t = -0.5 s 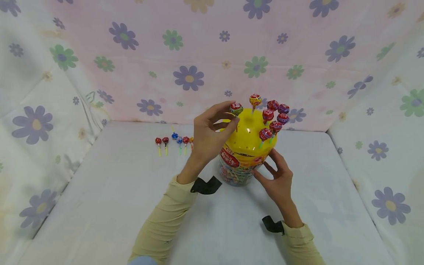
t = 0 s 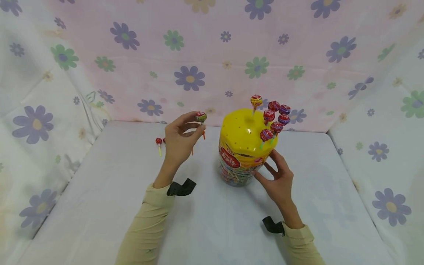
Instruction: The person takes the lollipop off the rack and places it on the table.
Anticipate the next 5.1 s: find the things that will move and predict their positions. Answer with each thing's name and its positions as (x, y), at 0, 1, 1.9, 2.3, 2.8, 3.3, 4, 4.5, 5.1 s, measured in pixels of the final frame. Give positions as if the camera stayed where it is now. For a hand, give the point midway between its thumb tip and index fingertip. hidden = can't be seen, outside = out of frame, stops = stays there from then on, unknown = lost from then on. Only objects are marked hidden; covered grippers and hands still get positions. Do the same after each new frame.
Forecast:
green lollipop with red stick: (201, 117) (153, 143) stops
orange lollipop with yellow stick: (256, 101) (256, 101) (256, 101) (256, 101) (256, 101) (256, 101) (253, 89) (192, 117) (187, 152)
left hand: (198, 120) (149, 146) (145, 142) (146, 141) (176, 126) (228, 104) (249, 94) (189, 120) (184, 153)

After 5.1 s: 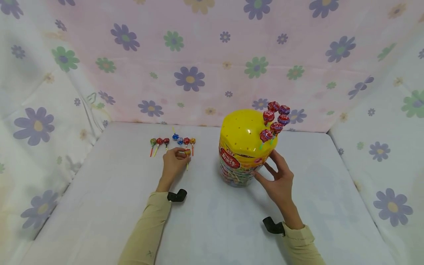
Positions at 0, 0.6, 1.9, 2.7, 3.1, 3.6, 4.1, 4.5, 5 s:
red lollipop with green stick: (266, 135) (266, 135) (268, 135) (213, 126) (183, 144) (181, 151) stops
left hand: (184, 154) (182, 152) (262, 138) (209, 129) (179, 146) (177, 153) (175, 153) (184, 141) (245, 121)

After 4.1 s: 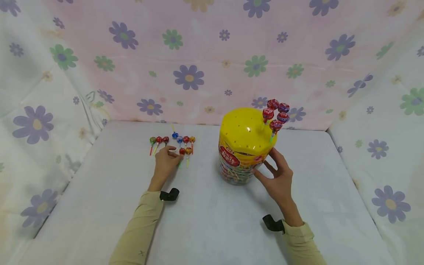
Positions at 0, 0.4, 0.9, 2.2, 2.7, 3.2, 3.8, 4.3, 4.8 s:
red lollipop with yellow stick: (268, 114) (268, 114) (268, 114) (190, 130) (175, 148) (176, 150) stops
left hand: (175, 152) (183, 139) (244, 119) (187, 132) (171, 149) (170, 151) (185, 131) (242, 113) (267, 108)

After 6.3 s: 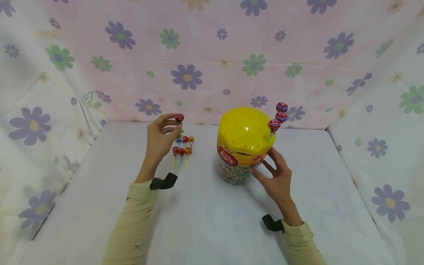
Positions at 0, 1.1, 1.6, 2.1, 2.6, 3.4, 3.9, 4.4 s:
dark red lollipop with green stick: (179, 118) (159, 150) stops
crimson lollipop with green stick: (274, 125) (274, 125) (274, 125) (274, 125) (276, 126) (254, 123) (188, 128) (147, 149)
left hand: (176, 121) (156, 151) (182, 134) (254, 131) (275, 128) (248, 126) (185, 131) (144, 150)

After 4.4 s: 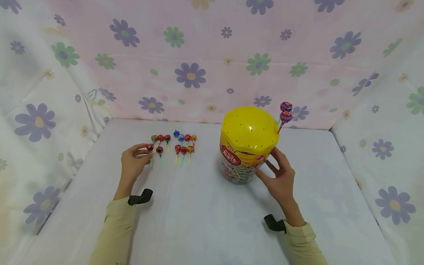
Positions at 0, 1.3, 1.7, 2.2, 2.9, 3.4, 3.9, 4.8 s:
purple lollipop with red stick: (286, 116) (286, 116) (286, 116) (286, 116) (285, 111) (221, 122) (161, 140) (149, 148)
left hand: (147, 148) (170, 134) (230, 128) (280, 121) (278, 114) (217, 125) (159, 139) (143, 149)

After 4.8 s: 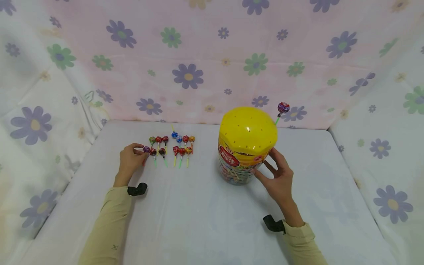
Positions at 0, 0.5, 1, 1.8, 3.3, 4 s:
purple lollipop with green stick: (284, 107) (284, 107) (284, 107) (284, 108) (193, 127) hidden
left hand: (141, 150) (145, 143) (209, 115) (281, 110) (192, 129) unknown

